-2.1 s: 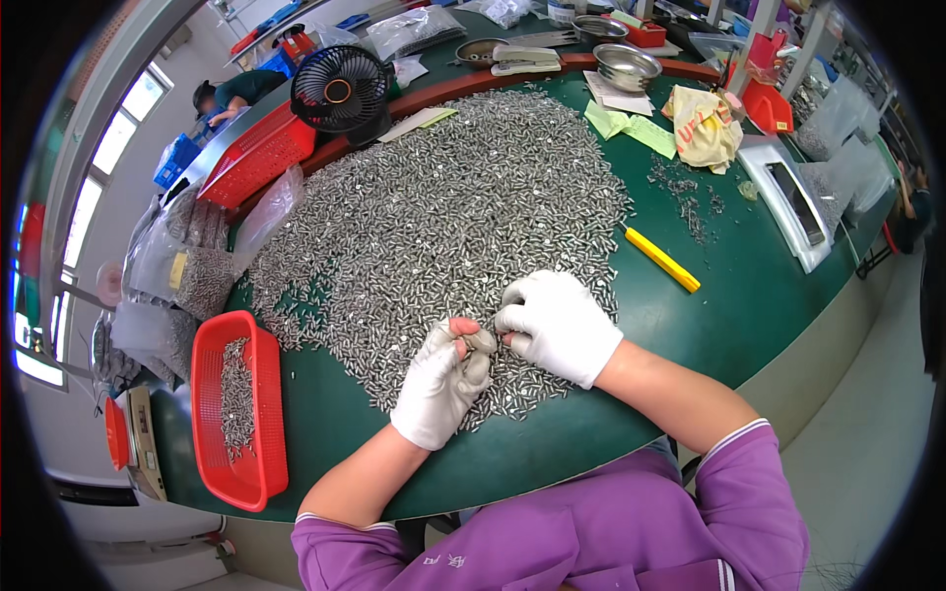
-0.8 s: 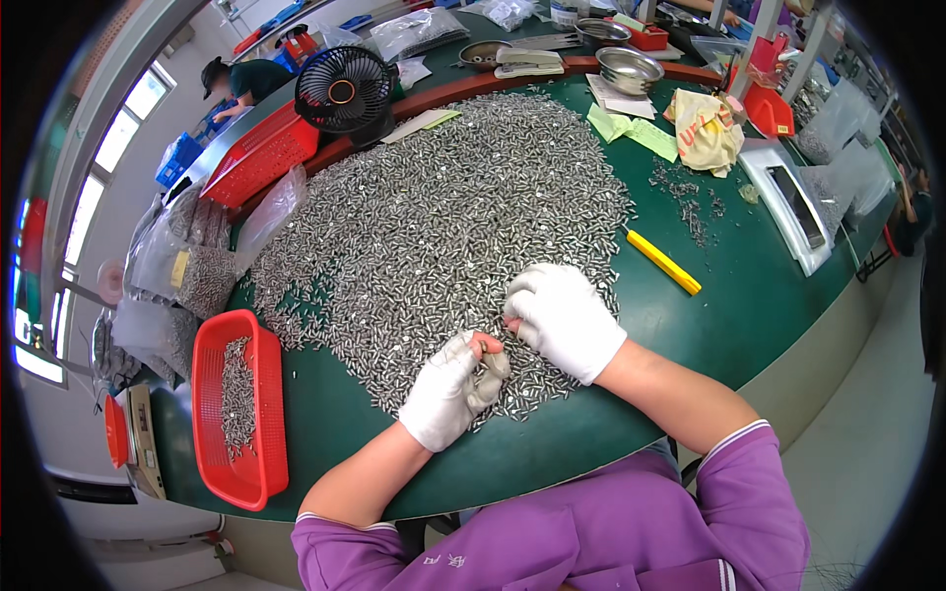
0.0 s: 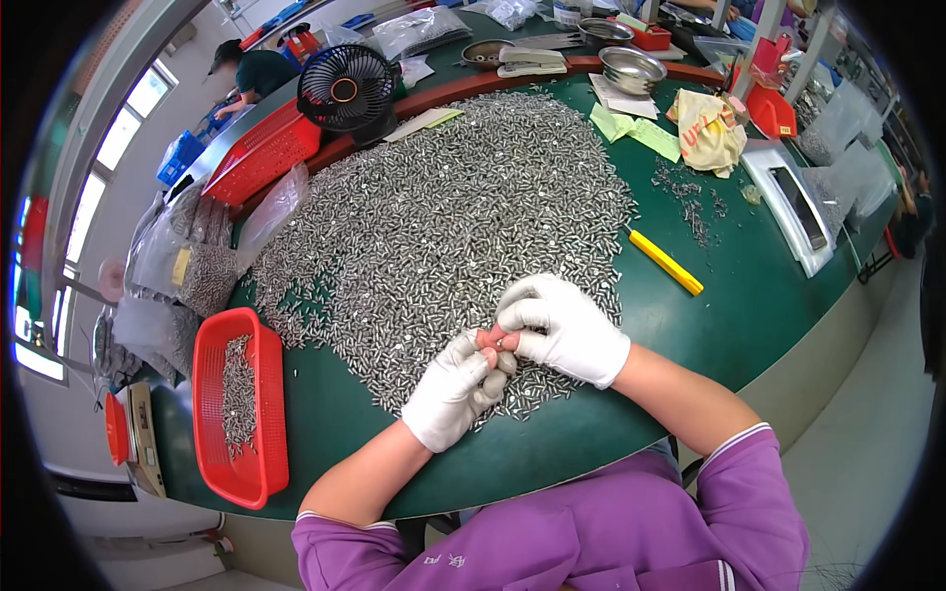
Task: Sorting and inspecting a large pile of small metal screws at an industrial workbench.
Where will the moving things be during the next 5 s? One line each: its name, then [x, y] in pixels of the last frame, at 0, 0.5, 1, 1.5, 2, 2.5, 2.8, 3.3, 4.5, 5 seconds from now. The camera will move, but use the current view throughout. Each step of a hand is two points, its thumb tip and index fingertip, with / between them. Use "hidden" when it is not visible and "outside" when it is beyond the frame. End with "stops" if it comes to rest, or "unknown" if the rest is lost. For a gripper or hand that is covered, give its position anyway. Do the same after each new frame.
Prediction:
handful of small metal screws: [481, 366] [484, 367] [482, 368] [483, 368] [483, 369] [483, 370] [478, 370] hidden [473, 355] [435, 337]
left hand: [489, 349]/[500, 343] [484, 341]/[495, 352] [481, 346]/[489, 344] [493, 349]/[503, 350] [482, 340]/[494, 351] [484, 342]/[490, 348] [484, 349]/[485, 344] [488, 348]/[498, 347] [463, 336]/[477, 332] [420, 312]/[438, 314]
right hand: [507, 342]/[506, 330] [527, 327]/[526, 319] [529, 323]/[530, 317] [505, 349]/[504, 336] [516, 329]/[516, 323] [511, 328]/[506, 313] [513, 325]/[514, 316] [505, 341]/[512, 325] [550, 363]/[540, 342] [520, 403]/[513, 374]

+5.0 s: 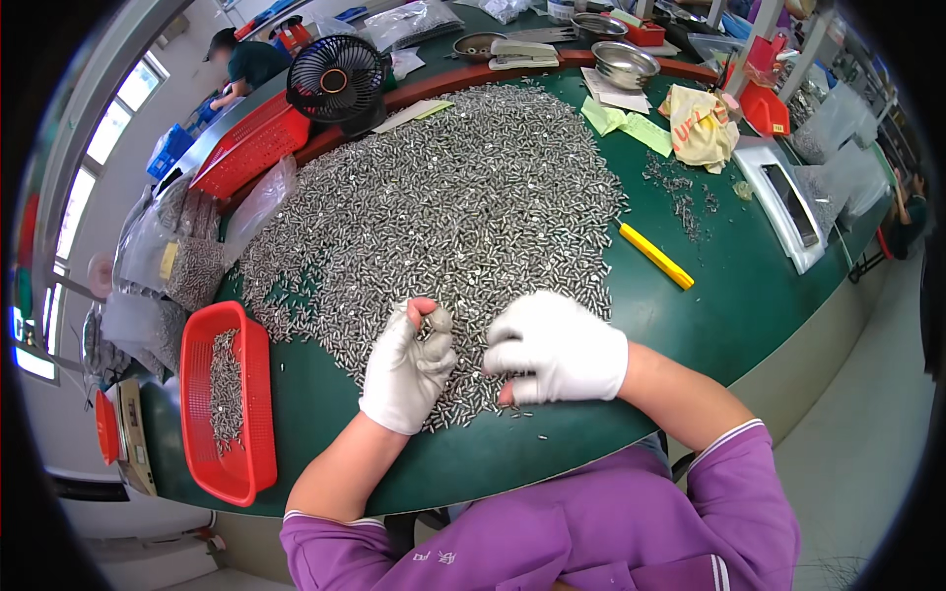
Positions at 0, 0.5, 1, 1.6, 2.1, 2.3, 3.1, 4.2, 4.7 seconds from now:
handful of small metal screws: [423, 329] [419, 331] [430, 336] [429, 332] [435, 332] [452, 337] hidden [497, 357] [497, 356]
left hand: [407, 304]/[426, 306] [399, 304]/[418, 304] [415, 307]/[433, 308] [413, 301]/[428, 299] [417, 303]/[435, 301] [434, 308]/[454, 307] [521, 345]/[537, 344] [495, 335]/[502, 339] [490, 334]/[498, 334]
right hand: [508, 397]/[501, 367] [505, 389]/[499, 376] [517, 243]/[517, 231] [577, 211]/[556, 190] [559, 289]/[563, 282] [545, 296]/[548, 285] [534, 352]/[529, 338] [538, 314]/[538, 304] [536, 319]/[537, 309]

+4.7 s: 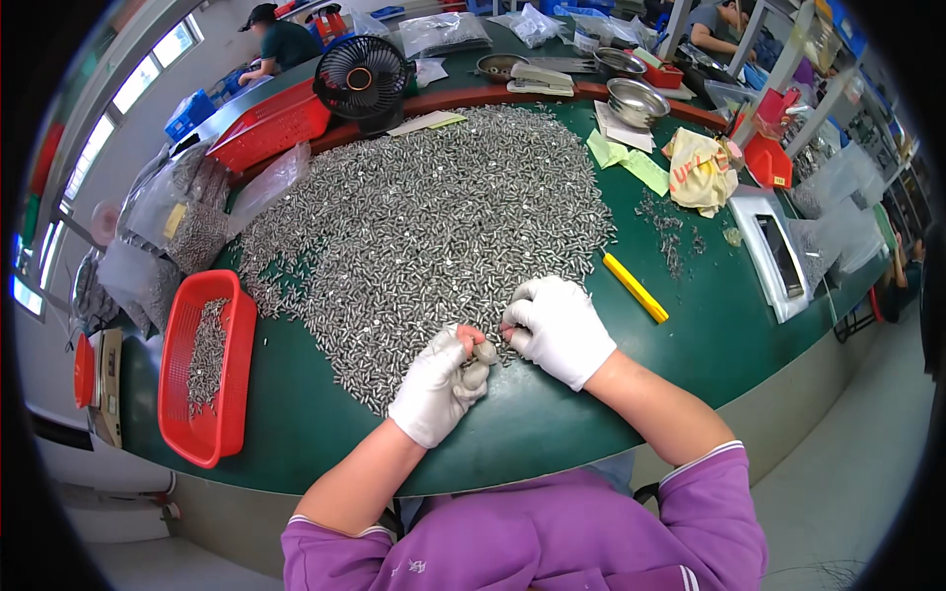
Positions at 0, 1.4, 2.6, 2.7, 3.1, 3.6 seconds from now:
left hand: [465, 339]/[472, 340] [485, 349]/[489, 346] [471, 339]/[478, 344] [468, 338]/[473, 339] [465, 341]/[472, 331] [478, 342]/[490, 342]
right hand: [511, 333]/[513, 324] [494, 349]/[492, 338] [517, 309]/[518, 301] [511, 318]/[508, 304] [504, 323]/[507, 312] [498, 333]/[497, 319]

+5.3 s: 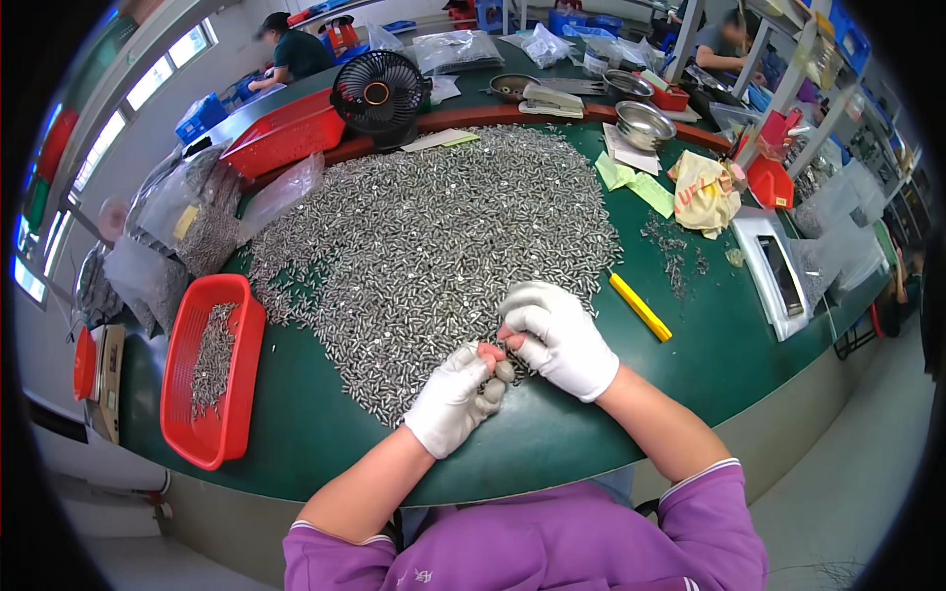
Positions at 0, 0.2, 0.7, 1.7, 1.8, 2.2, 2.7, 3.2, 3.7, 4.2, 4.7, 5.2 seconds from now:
left hand: [488, 353]/[495, 356] [494, 355]/[504, 358] [481, 350]/[495, 356] [464, 340]/[481, 342] [470, 342]/[485, 345] [489, 355]/[497, 357] [489, 352]/[503, 358] [482, 349]/[494, 362] [489, 353]/[505, 355] [479, 347]/[496, 355] [484, 349]/[497, 346] [495, 355]/[495, 361]
right hand: [512, 338]/[515, 326] [506, 355]/[505, 341] [518, 331]/[522, 324] [523, 322]/[528, 313] [519, 327]/[524, 315] [502, 364]/[504, 349] [514, 341]/[514, 331] [520, 326]/[521, 321] [508, 358]/[510, 346] [531, 321]/[530, 305] [499, 375]/[500, 357] [503, 363]/[507, 349]

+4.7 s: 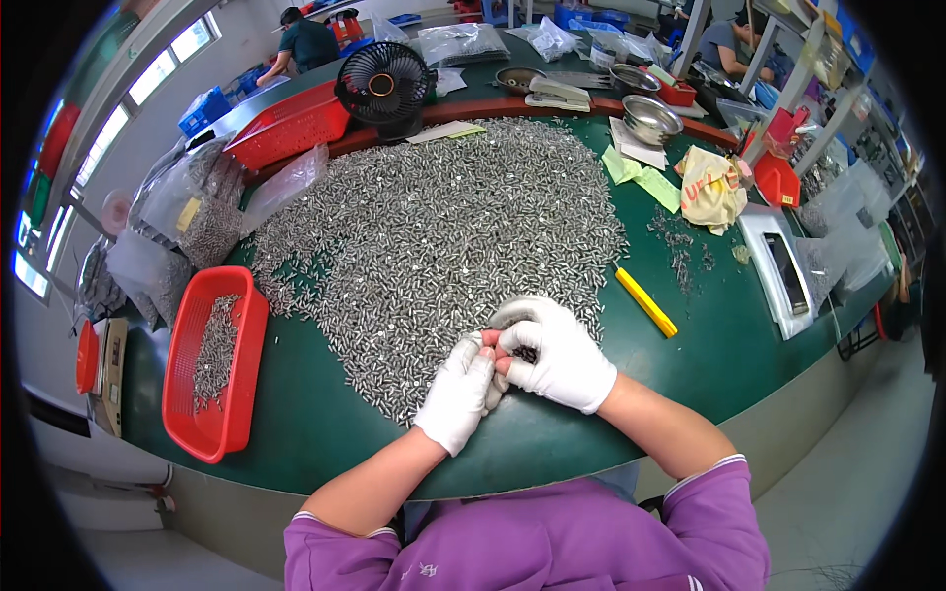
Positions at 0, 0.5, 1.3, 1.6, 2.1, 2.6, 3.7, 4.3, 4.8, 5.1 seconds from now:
yellow utility knife: [646, 301] [646, 301] [646, 301] [646, 301] [646, 301] [646, 301] [646, 301] [646, 301] [653, 291] [637, 418]
left hand: [488, 343]/[501, 340] [499, 348]/[498, 354] [490, 344]/[502, 356] [487, 342]/[501, 353] [492, 345]/[509, 352] [492, 345]/[510, 354] [180, 320]/[185, 325] [378, 401]/[375, 401] [500, 440]/[500, 433] [497, 441]/[498, 435]
right hand: [502, 369]/[504, 351] [507, 356]/[511, 342] [538, 315]/[541, 306] [531, 318]/[536, 313] [511, 354]/[514, 340] [511, 361]/[514, 346] [514, 333]/[507, 324] [663, 295]/[665, 283] [657, 306]/[659, 298] [630, 441]/[633, 393]

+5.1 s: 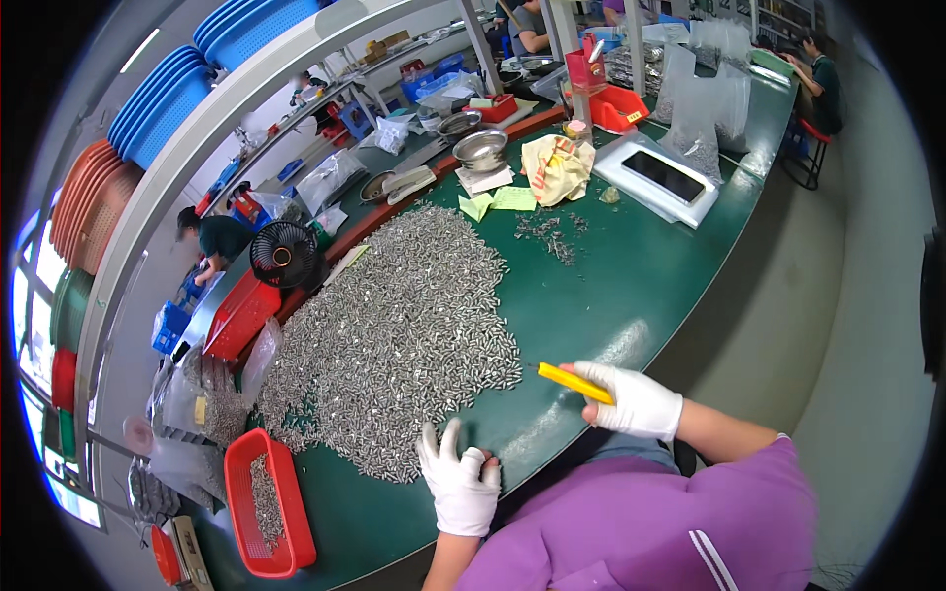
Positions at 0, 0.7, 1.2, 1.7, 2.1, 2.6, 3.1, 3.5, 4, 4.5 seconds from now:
yellow utility knife: [578, 384] [558, 453] [543, 463] [541, 460] [572, 304] [550, 296] stops
left hand: [490, 464]/[482, 458] [490, 463]/[480, 463] [491, 466]/[481, 467] [491, 465]/[480, 464] [428, 455]/[419, 451] [459, 419]/[463, 417] [505, 439]/[512, 436] [487, 434]/[496, 433] [471, 426]/[477, 418] [461, 419]/[469, 417]
right hand: [584, 405]/[567, 367] [568, 468]/[530, 441] [561, 477]/[526, 451] [558, 474]/[524, 450] [590, 323]/[566, 298] [464, 349]/[453, 337] [441, 344]/[444, 342] [433, 346]/[436, 342] [434, 389]/[434, 381] [464, 414]/[457, 407]

